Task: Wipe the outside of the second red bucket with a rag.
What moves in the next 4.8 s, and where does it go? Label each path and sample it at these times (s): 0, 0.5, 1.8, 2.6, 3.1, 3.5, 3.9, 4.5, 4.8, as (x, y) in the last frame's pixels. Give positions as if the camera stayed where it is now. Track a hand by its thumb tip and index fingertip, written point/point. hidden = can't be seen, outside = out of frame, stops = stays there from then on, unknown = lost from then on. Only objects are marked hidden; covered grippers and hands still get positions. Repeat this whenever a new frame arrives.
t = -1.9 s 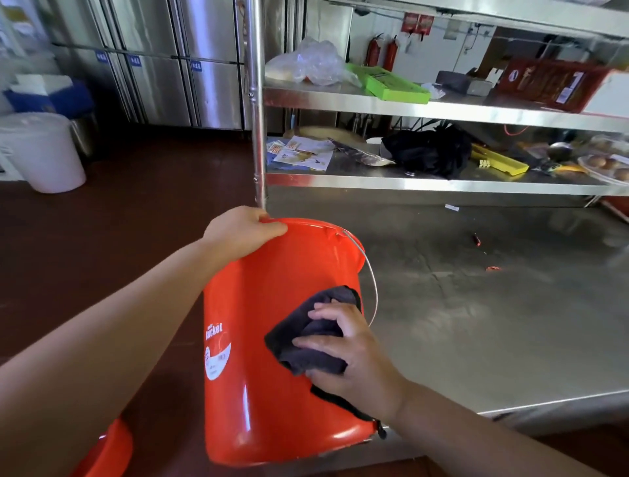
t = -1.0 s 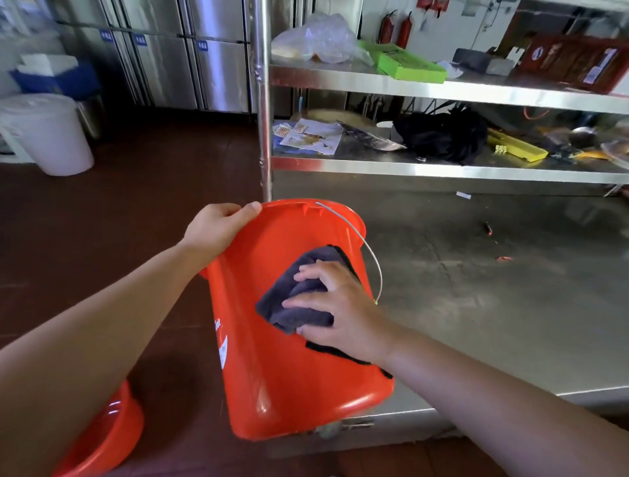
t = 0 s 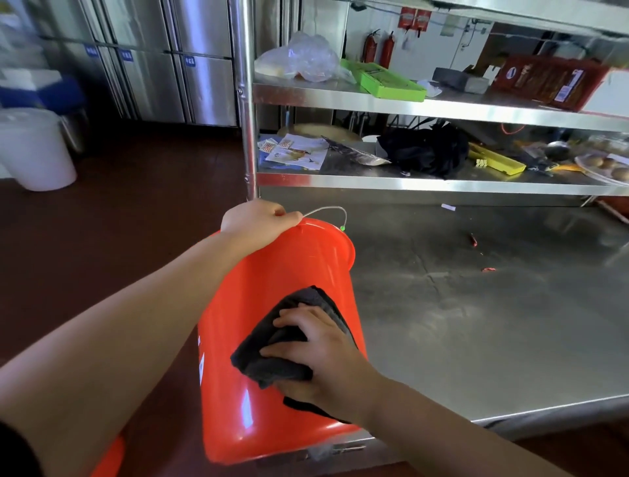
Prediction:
red plastic bucket: (280, 339) (280, 337) (269, 340) (274, 338) (262, 333) (261, 338) (286, 324) (281, 325) (275, 326)
dark gray rag: (287, 339) (289, 249) (269, 315) (257, 253) (285, 364) (264, 288) (272, 248) (296, 355) (277, 335)
left hand: (300, 210)/(285, 228) (288, 211)/(277, 225) (223, 223)/(200, 215) (236, 217)/(236, 235) (219, 227)/(227, 231) (197, 229)/(207, 238) (220, 231)/(228, 237) (268, 207)/(267, 224) (254, 210)/(259, 221)
right hand: (273, 377)/(265, 349) (277, 264)/(274, 243) (261, 351)/(252, 325) (256, 267)/(246, 251) (278, 404)/(267, 378) (261, 318)/(251, 298) (265, 274)/(258, 255) (290, 396)/(277, 372) (270, 371)/(257, 345)

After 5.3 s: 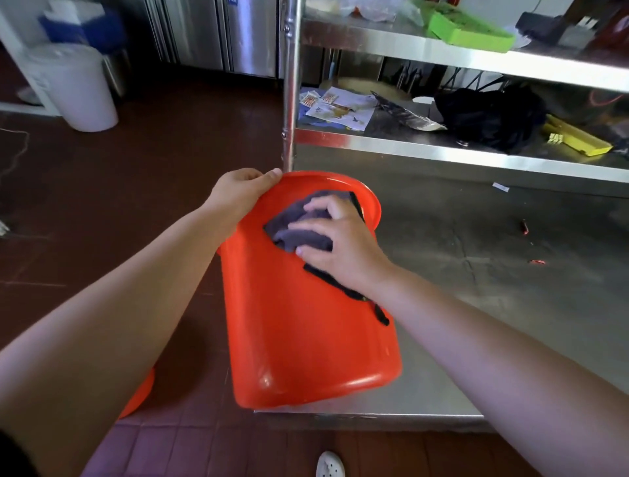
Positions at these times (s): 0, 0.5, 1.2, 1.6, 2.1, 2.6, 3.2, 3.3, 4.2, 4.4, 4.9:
red plastic bucket: (307, 290) (296, 289) (320, 287) (312, 287) (309, 291) (292, 293) (332, 291) (329, 291) (311, 290) (347, 283) (336, 281)
dark gray rag: (307, 223) (326, 325) (340, 260) (344, 326) (318, 201) (331, 313) (338, 203) (334, 203) (322, 291) (347, 214) (365, 281)
left hand: (282, 167)/(273, 192) (262, 168)/(265, 186) (252, 186)/(256, 207) (255, 183)/(270, 174) (286, 170)/(291, 169) (267, 169)/(261, 189) (302, 167)/(294, 189) (296, 168)/(287, 190) (297, 167)/(283, 183) (305, 169)/(294, 190) (308, 169)/(286, 196)
right hand: (298, 249)/(292, 226) (320, 357)/(311, 331) (339, 289)/(329, 265) (337, 362)/(327, 336) (319, 219)/(311, 202) (327, 344)/(318, 320) (341, 218)/(335, 198) (335, 221)/(328, 201) (322, 323)/(309, 301) (348, 233)/(339, 216) (362, 311)/(353, 288)

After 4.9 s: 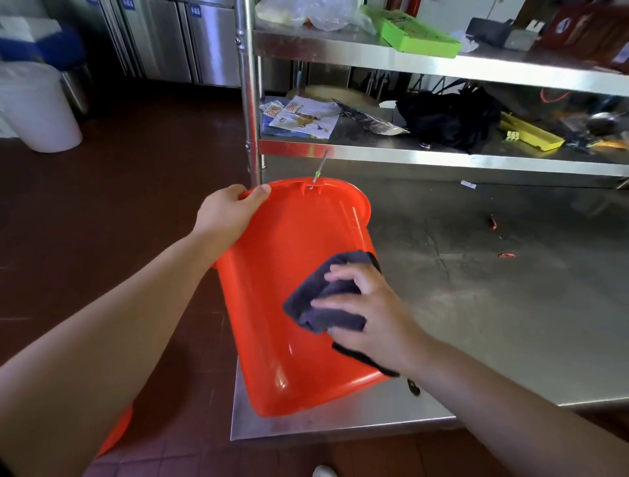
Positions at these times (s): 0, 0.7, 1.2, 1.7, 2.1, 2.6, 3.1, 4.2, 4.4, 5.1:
red plastic bucket: (303, 295) (305, 296) (293, 293) (297, 294) (290, 294) (284, 293) (285, 322) (288, 323) (308, 316) (283, 322)
dark gray rag: (327, 295) (305, 210) (325, 307) (311, 309) (311, 218) (339, 295) (272, 269) (298, 266) (300, 307) (363, 292)
left hand: (264, 182)/(246, 211) (254, 181)/(252, 204) (249, 191)/(253, 173) (298, 191)/(301, 171) (271, 181)/(272, 171) (280, 197)/(265, 175) (219, 216)/(222, 226) (215, 206)/(224, 225) (255, 192)/(261, 207) (223, 240)/(208, 230)
right hand: (327, 327)/(315, 304) (308, 225)/(299, 210) (318, 336)/(310, 313) (309, 341)/(297, 312) (307, 232)/(303, 213) (334, 314)/(331, 286) (251, 300)/(247, 273) (262, 293)/(268, 253) (256, 346)/(251, 318) (351, 285)/(348, 284)

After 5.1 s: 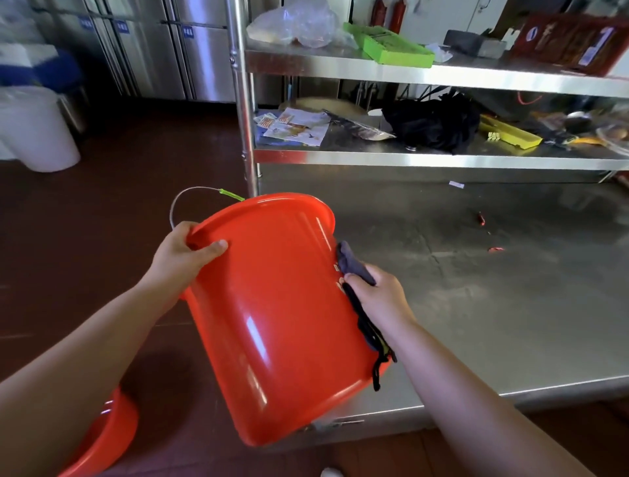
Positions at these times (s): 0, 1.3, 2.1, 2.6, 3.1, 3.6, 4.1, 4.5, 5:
red plastic bucket: (283, 313) (281, 322) (289, 311) (298, 277) (291, 263) (278, 237) (274, 239) (283, 240) (284, 240)
dark gray rag: (356, 280) (310, 263) (280, 225) (389, 167) (326, 214) (296, 259) (318, 256) (308, 268) (337, 254)
left hand: (225, 239)/(211, 231) (218, 252)/(207, 244) (212, 223)/(202, 212) (273, 197)/(250, 193) (281, 242)/(254, 229) (245, 310)/(245, 265) (214, 242)/(205, 263) (256, 254)/(245, 280) (220, 246)/(206, 261)
right hand: (345, 274)/(341, 273) (295, 279)/(297, 250) (265, 248)/(261, 221) (379, 171)/(379, 163) (310, 244)/(312, 202) (280, 285)/(287, 259) (311, 277)/(313, 242) (284, 295)/(299, 262) (327, 271)/(327, 244)

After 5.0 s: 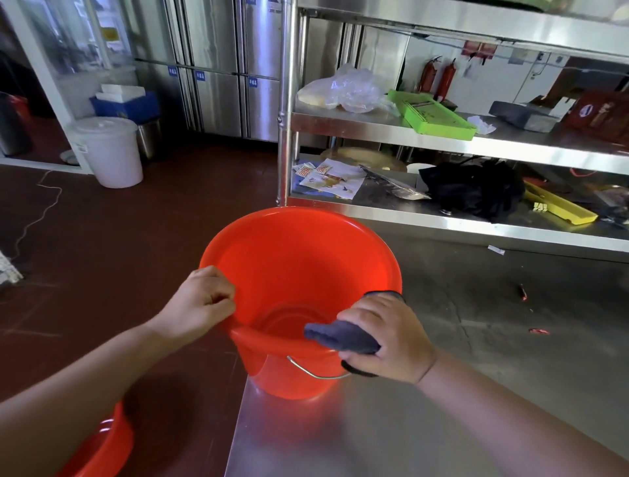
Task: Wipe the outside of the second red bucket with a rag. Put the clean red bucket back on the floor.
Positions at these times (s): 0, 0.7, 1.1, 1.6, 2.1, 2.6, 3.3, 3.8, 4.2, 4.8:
red plastic bucket: (300, 297) (299, 288) (299, 288) (299, 288) (299, 288) (299, 288) (299, 288) (299, 288) (303, 288) (149, 262)
dark gray rag: (346, 334) (407, 264) (362, 390) outside outside (422, 457) (413, 456) (412, 461) (412, 461) hidden
left hand: (231, 302)/(217, 313) (279, 278)/(272, 271) (348, 319)/(351, 321) (318, 466)/(306, 474) (378, 457)/(383, 467) (394, 462)/(388, 436) outside/(396, 454) (296, 407)/(293, 403) (258, 299)/(239, 316) (57, 268)/(54, 275)
right hand: (336, 344)/(340, 315) (404, 258)/(402, 252) (384, 338)/(338, 319) outside outside (447, 447)/(448, 442) (438, 471)/(439, 448) (420, 385)/(414, 385) (376, 279)/(379, 293) (184, 273)/(193, 280)

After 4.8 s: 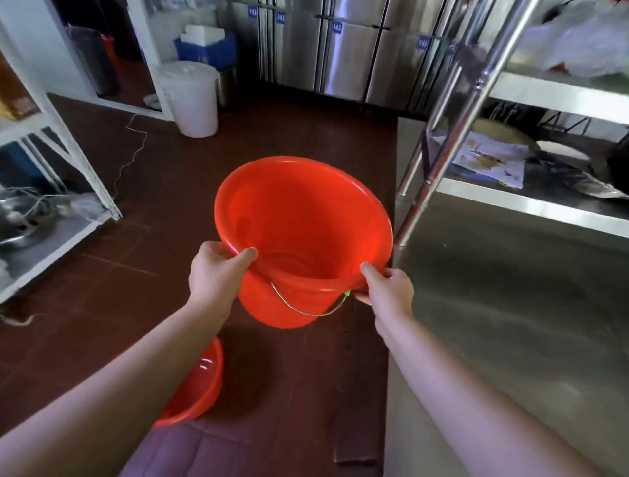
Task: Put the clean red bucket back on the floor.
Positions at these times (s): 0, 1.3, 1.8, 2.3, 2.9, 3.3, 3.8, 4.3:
red plastic bucket: (300, 239) (314, 306) (320, 305) stops
red plastic bucket: (189, 384) (189, 384) (189, 384) (189, 384) (178, 376) (199, 382) (293, 392) (303, 384)
left hand: (252, 246)/(238, 249) (288, 311)/(279, 309) (283, 313)/(283, 309) (203, 351)/(205, 349) (126, 423)/(121, 402) (146, 417)/(137, 411) (246, 418)/(245, 411) (258, 414)/(261, 411)
right hand: (363, 264)/(366, 272) (325, 328)/(328, 330) (330, 330)/(331, 333) (271, 331)/(273, 330) (194, 389)/(197, 392) (214, 407)/(214, 410) (301, 435)/(305, 434) (309, 438)/(311, 431)

